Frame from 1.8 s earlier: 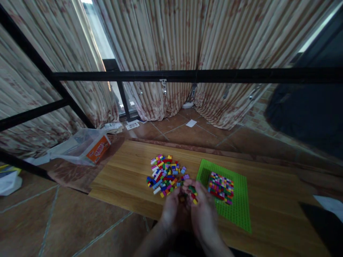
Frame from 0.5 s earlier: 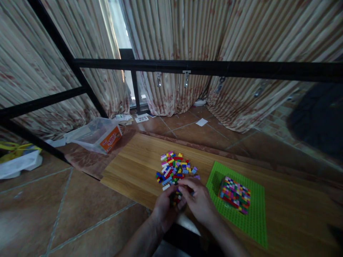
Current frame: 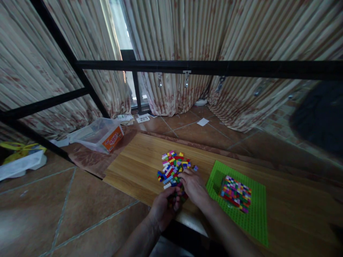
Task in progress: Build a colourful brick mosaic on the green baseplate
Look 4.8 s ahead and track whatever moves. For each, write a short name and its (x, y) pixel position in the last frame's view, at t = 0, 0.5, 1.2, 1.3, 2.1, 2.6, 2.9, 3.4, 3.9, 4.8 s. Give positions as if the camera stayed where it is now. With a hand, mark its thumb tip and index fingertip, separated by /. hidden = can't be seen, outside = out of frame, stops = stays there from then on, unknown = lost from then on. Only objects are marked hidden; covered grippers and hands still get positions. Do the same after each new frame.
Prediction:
handful of small colourful bricks: (173, 201) (173, 200) (173, 199) (171, 199) (167, 195) (171, 199) (174, 201) (170, 196) (162, 194) (165, 191)
left hand: (176, 188)/(178, 189) (177, 188)/(179, 189) (176, 185)/(178, 188) (174, 184)/(176, 188) (170, 182)/(172, 188) (173, 182)/(177, 188) (178, 187)/(179, 194) (174, 184)/(174, 193) (163, 184)/(165, 189) (166, 178)/(172, 182)
right hand: (182, 179)/(177, 180) (188, 176)/(184, 176) (187, 171)/(182, 168) (185, 169)/(180, 166) (183, 169)/(180, 167) (184, 178)/(183, 177) (182, 190)/(179, 188) (177, 187)/(172, 187) (173, 159)/(170, 160) (174, 165)/(171, 167)

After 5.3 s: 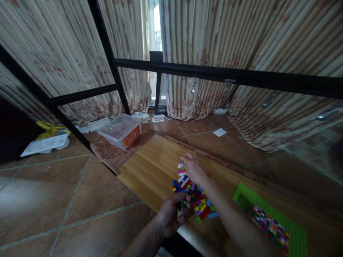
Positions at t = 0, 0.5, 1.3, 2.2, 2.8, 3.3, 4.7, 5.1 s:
handful of small colourful bricks: (182, 206) (182, 206) (192, 210) (198, 217) (187, 212) (192, 218) (192, 220) (190, 218)
small white brick: hidden (184, 170) (204, 203) hidden hidden hidden hidden hidden
left hand: (187, 196)/(188, 199) (188, 196)/(189, 198) (206, 206)/(206, 210) (204, 200)/(207, 206) (191, 196)/(194, 205) (197, 204)/(199, 212) (198, 204)/(201, 215) (193, 201)/(199, 209)
right hand: (185, 164)/(180, 161) (186, 169)/(186, 169) (207, 200)/(201, 198) (208, 215)/(202, 209) (221, 190)/(216, 184) (222, 196)/(211, 191) (204, 183)/(201, 183) (206, 189)/(202, 188)

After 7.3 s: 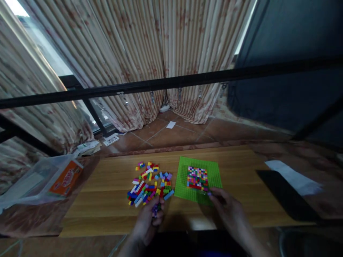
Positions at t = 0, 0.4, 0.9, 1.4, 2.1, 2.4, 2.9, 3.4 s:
handful of small colourful bricks: (156, 210) (159, 211) (160, 210) (169, 210) (181, 208) (181, 208) (182, 210) (183, 211)
small purple brick: (209, 193) (198, 183) (198, 181) (198, 182) hidden hidden hidden hidden
small dark brick: hidden hidden hidden hidden hidden (189, 201) (207, 188) (204, 185)
left hand: (160, 196)/(161, 202) (163, 197)/(165, 203) (164, 198)/(166, 203) (170, 196)/(173, 198) (179, 194)/(187, 188) (179, 194)/(188, 190) (180, 197)/(189, 195) (181, 198)/(190, 196)
right hand: (211, 195)/(208, 191) (201, 184)/(198, 185) (201, 184)/(197, 182) (203, 189)/(198, 182) (193, 207)/(188, 201) (195, 206)/(191, 203) (212, 191)/(207, 186) (206, 185)/(205, 184)

